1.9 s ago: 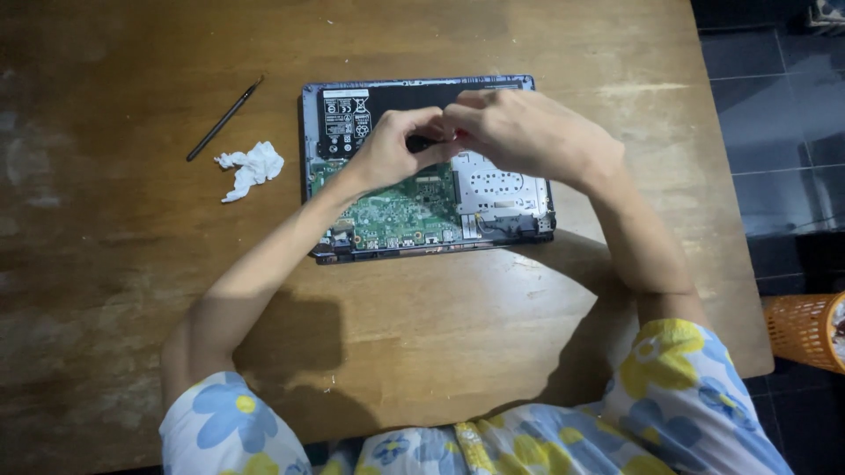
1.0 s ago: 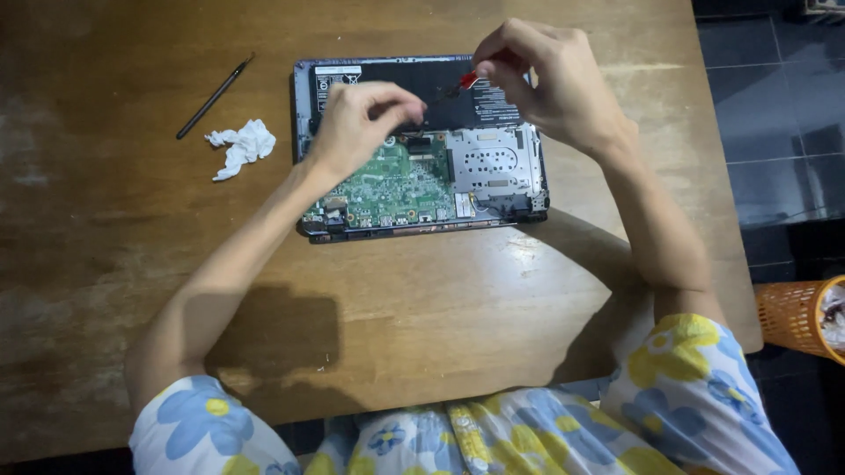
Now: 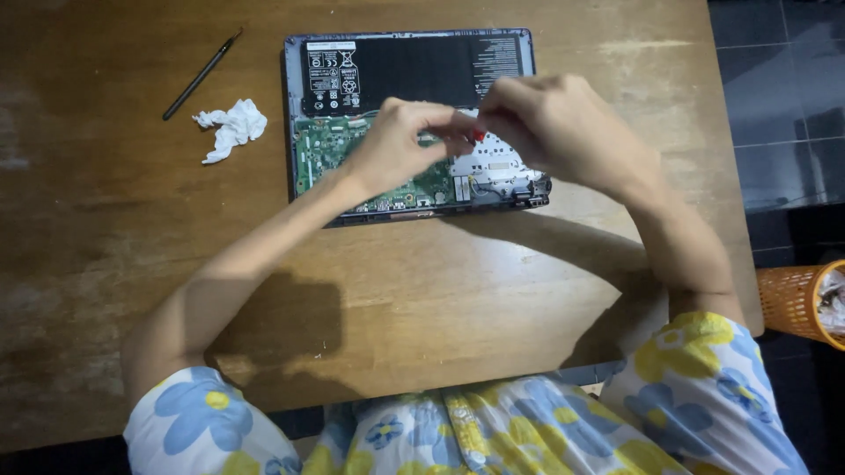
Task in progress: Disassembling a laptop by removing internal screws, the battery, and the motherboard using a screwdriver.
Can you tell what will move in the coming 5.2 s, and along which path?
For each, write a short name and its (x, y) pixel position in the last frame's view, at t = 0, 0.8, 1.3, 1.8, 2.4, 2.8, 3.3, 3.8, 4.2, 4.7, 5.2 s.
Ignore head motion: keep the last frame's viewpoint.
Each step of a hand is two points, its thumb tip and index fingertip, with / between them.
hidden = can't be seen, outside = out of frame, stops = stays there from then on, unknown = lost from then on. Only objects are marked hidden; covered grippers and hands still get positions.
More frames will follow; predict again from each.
red-handled screwdriver: (477, 135) (489, 185) (491, 180) (492, 176) (480, 174) (484, 173) (489, 171) (495, 170) stops
left hand: (466, 149)/(483, 127) (487, 189)/(495, 182) (487, 193)/(491, 191) (507, 192)/(500, 182) (501, 190)/(494, 172) (491, 187)/(490, 182) (495, 194)/(497, 188) (498, 196)/(500, 186) stops
right hand: (478, 122)/(494, 119) (492, 175)/(498, 176) (486, 178)/(490, 180) (507, 166)/(502, 163) (493, 156)/(502, 152) (478, 181)/(494, 170) (490, 185)/(496, 173) (492, 180)/(504, 166) (488, 181)/(500, 167) (488, 183)/(500, 176) (491, 181)/(489, 160)

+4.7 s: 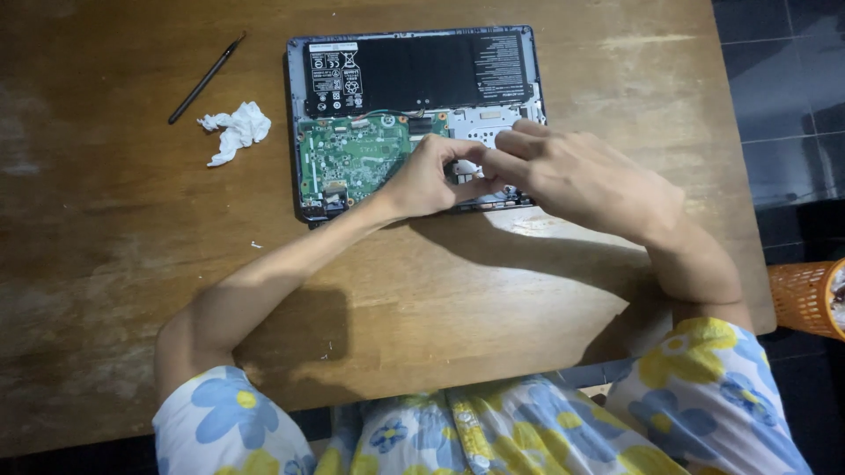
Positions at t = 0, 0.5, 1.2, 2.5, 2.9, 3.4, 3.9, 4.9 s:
red-handled screwdriver: (500, 168) (501, 167) (503, 162) (501, 163) (504, 168) (483, 121) (466, 119) (434, 170)
left hand: (502, 188)/(504, 181) (501, 190)/(506, 179) (502, 187)/(509, 175) (497, 185)/(512, 169) (482, 156)/(505, 150) (423, 152)/(436, 133) (406, 142)/(411, 135) (426, 187)/(433, 175)
right hand: (492, 181)/(504, 174) (495, 179)/(493, 158) (497, 176)/(503, 151) (494, 183)/(498, 149) (501, 172)/(498, 144) (499, 116)/(505, 106) (480, 109)/(484, 105) (428, 174)/(445, 169)

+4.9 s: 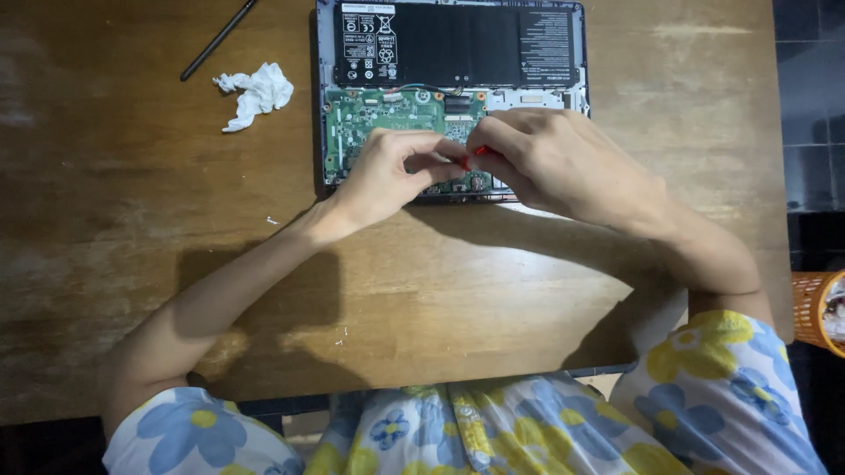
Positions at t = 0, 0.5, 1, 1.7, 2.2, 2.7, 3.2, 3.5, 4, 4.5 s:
right hand: (471, 158)/(489, 154) (470, 161)/(489, 153) (481, 163)/(471, 169) (475, 175)/(455, 184) (480, 169)/(462, 164) (489, 157)/(466, 149) (466, 166)/(473, 137) (484, 150)/(452, 127) (466, 171)/(484, 138) (502, 152)/(465, 144)

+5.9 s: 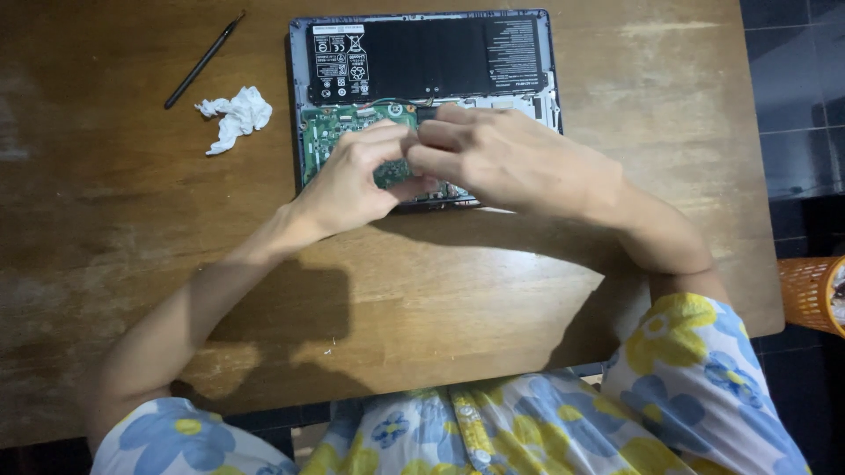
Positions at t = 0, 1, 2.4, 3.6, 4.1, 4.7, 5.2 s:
red-handled screwdriver: hidden hidden (424, 168) (443, 116) (469, 110) (473, 117) (474, 120)
left hand: (437, 183)/(429, 171) (443, 183)/(423, 172) (436, 179)/(412, 172) (407, 156)/(412, 146) (457, 135)/(469, 106) (463, 148)/(471, 133) (464, 152)/(472, 140)
right hand: (438, 169)/(437, 167) (442, 160)/(438, 166) (417, 189)/(423, 160) (453, 114)/(457, 96) (467, 108)/(484, 95) (467, 116)/(491, 112) (468, 122)/(495, 116)

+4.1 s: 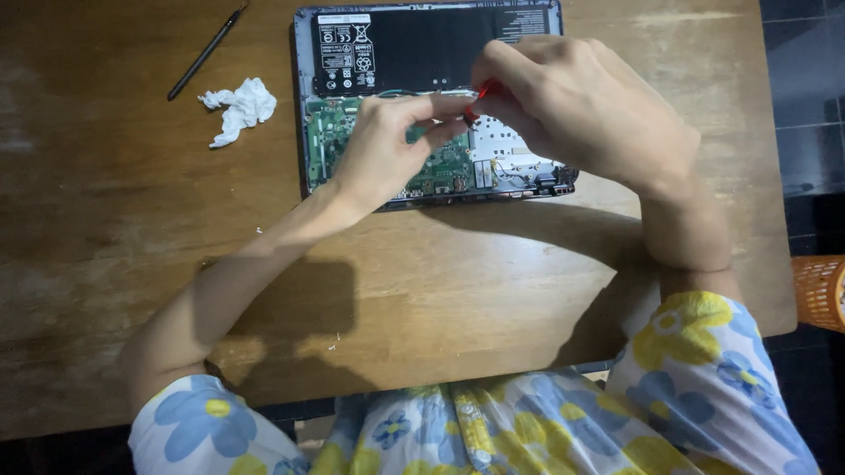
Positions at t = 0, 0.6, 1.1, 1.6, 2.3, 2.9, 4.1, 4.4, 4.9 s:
red-handled screwdriver: (478, 102) (481, 110) (482, 113) (475, 117) (479, 112) (485, 108) (476, 117) stops
left hand: (465, 128)/(477, 98) (471, 142)/(479, 126) (471, 145)/(479, 134) (480, 137)/(480, 121) (475, 136)/(475, 117) (478, 135)/(484, 122) (473, 134)/(483, 121) (475, 134)/(483, 119) (477, 145)/(478, 119)
right hand: (475, 100)/(493, 87) (475, 108)/(500, 104) (476, 115)/(504, 109) (466, 122)/(471, 118) (469, 113)/(486, 108) (478, 117)/(500, 98) (490, 109)/(471, 102) (488, 113)/(449, 99) (481, 118)/(499, 115)

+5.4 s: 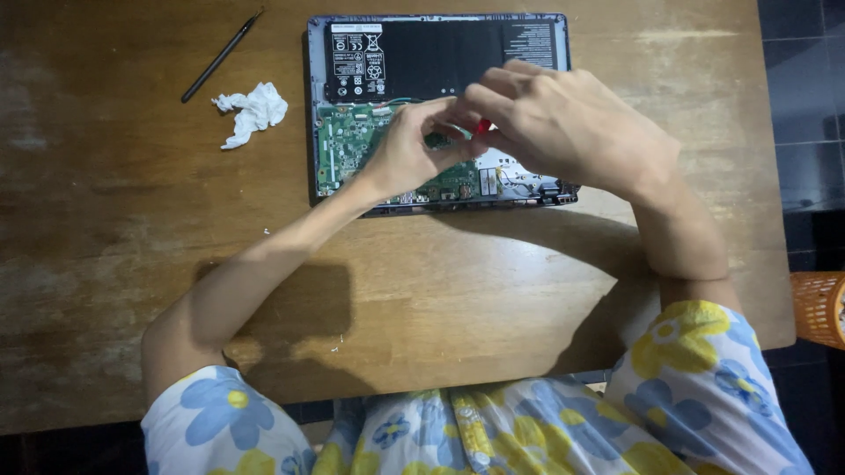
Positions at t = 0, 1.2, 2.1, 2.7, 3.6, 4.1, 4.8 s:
red-handled screwdriver: (483, 127) (449, 85) (390, 148) (382, 163) hidden hidden hidden
left hand: (485, 150)/(487, 124) (399, 97)/(399, 67) (377, 171)/(390, 154) (375, 186)/(378, 175) (385, 173)/(365, 165) (387, 175)/(368, 163) (376, 188)/(370, 170)
right hand: (475, 134)/(479, 111) (454, 82)/(458, 76) (386, 156)/(397, 154) (376, 169)/(394, 162) (366, 179)/(367, 160) (362, 160)/(363, 150) (370, 176)/(330, 179)

